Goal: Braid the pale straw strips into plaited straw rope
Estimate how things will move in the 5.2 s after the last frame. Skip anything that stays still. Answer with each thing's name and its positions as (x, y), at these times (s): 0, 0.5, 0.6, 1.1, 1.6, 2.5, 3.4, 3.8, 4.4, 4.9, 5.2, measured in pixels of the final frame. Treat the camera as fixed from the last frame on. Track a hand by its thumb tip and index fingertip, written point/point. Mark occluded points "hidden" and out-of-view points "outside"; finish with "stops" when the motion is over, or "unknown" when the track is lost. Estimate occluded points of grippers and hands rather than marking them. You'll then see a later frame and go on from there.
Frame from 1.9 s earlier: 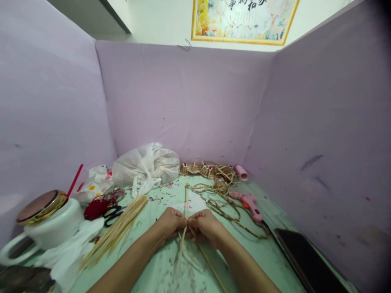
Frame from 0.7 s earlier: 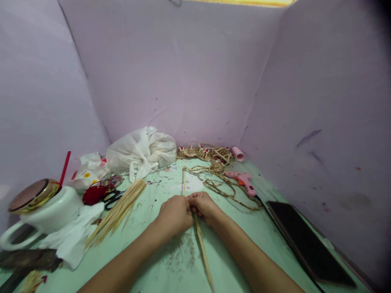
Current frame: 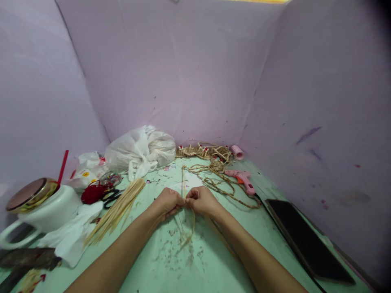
pale straw strip: hidden hidden hidden hidden hidden hidden (146, 208) (160, 227) (156, 224) (182, 244) (189, 240)
left hand: (184, 203)/(180, 205) (181, 203)/(178, 204) (182, 203)/(178, 204) (183, 201)/(180, 203) (179, 206)/(179, 210) (138, 186)/(136, 189) (161, 191)/(158, 195) (177, 208)/(175, 211) (179, 206)/(178, 208) (184, 206)/(180, 207) (186, 207)/(184, 205)
right hand: (188, 202)/(185, 204) (187, 210)/(186, 214) (186, 211)/(186, 214) (184, 200)/(186, 202) (184, 203)/(185, 204) (182, 202)/(184, 205) (184, 203)/(184, 204) (183, 203)/(185, 205) (184, 203)/(185, 204) stops

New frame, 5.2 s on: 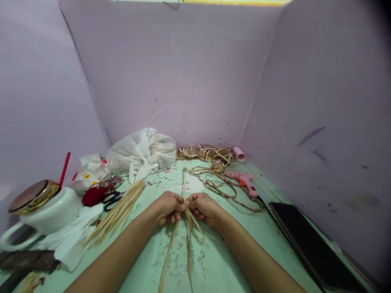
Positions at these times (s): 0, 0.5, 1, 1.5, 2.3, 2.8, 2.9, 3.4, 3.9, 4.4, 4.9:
pale straw strip: (189, 244) (203, 229) (204, 228) (202, 246) (195, 243) (195, 241) (194, 240) hidden hidden hidden hidden
left hand: (187, 209)/(185, 207) (186, 208)/(181, 207) (185, 207)/(183, 208) (183, 207)/(180, 209) (183, 207)/(182, 209) (181, 210)/(183, 211) (179, 210)/(180, 212) (191, 223)/(191, 224) (189, 209)/(187, 212) (187, 207)/(182, 210) (185, 209)/(181, 210)
right hand: (188, 206)/(188, 205) (186, 205)/(188, 207) (187, 205)/(188, 207) (188, 210)/(188, 213) (186, 203)/(185, 205) (186, 209)/(187, 211) (186, 210)/(187, 211) (188, 210)/(187, 209) (187, 207)/(189, 210) (187, 207)/(188, 208) (192, 218)/(189, 226)

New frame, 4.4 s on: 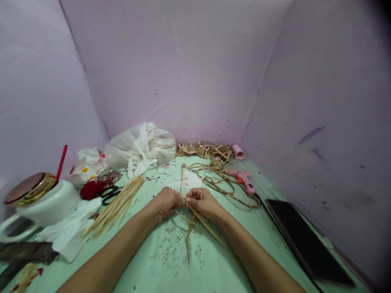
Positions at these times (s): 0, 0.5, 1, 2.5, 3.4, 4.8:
left hand: (186, 203)/(181, 205) (183, 204)/(180, 206) (185, 203)/(181, 204) (182, 208)/(179, 212) (190, 211)/(184, 218) (185, 210)/(184, 212)
right hand: (186, 202)/(187, 203) (190, 213)/(187, 221) (188, 201)/(186, 204) (186, 205)/(189, 208) (188, 204)/(190, 206) (195, 213)/(192, 216)

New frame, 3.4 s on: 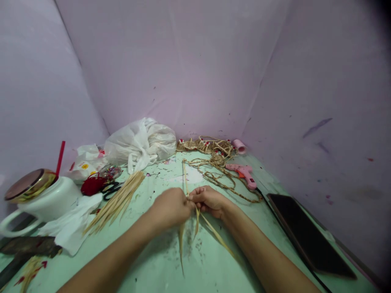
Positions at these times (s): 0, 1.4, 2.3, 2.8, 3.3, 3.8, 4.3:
plaited straw braid with loose ends: (186, 191) (185, 194) (184, 196) (183, 191) (186, 196) (186, 201) (182, 203)
left hand: (191, 205)/(184, 212) (185, 205)/(184, 206) (181, 206)/(180, 211) (189, 211)/(187, 217) (188, 207)/(185, 210) (186, 209)/(183, 212) (184, 214)/(180, 216)
right hand: (188, 199)/(190, 201) (195, 208)/(193, 210) (189, 205)/(190, 205) (188, 204)/(189, 204) (189, 207)/(189, 208) (192, 211)/(191, 217) (186, 218)/(184, 221)

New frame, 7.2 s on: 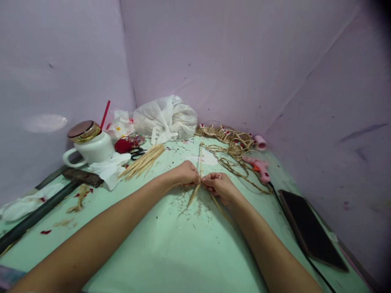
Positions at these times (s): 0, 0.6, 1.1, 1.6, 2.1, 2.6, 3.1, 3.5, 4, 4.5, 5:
pale straw strip: hidden hidden hidden hidden (167, 167) (168, 185) (169, 194) (167, 203) (198, 219) (205, 219) (224, 213)
left hand: (198, 183)/(198, 184) (155, 146)/(155, 146) (156, 149)/(156, 149) (156, 152)/(157, 153) (176, 166)/(176, 168) (189, 181)/(190, 184) (195, 180)/(194, 184) (198, 180)/(196, 182) (199, 182)/(199, 182) (202, 182)/(197, 180) (202, 180)/(200, 181)

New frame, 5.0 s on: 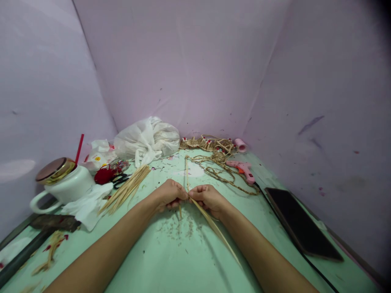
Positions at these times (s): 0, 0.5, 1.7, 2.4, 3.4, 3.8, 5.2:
pale straw strip: (215, 229) (217, 237) (205, 244) (209, 240) (211, 240) (208, 236) (206, 238)
left hand: (188, 197)/(186, 199) (186, 200)/(182, 198) (185, 199)/(184, 200) (183, 202)/(182, 202) (185, 202)/(183, 202) (185, 202)/(182, 202) (178, 200)/(177, 201)
right hand: (188, 195)/(191, 199) (190, 200)/(189, 200) (186, 198)/(186, 202) (206, 241)/(211, 242) (210, 241)/(215, 246) (208, 236)/(213, 238) (185, 198)/(186, 199)

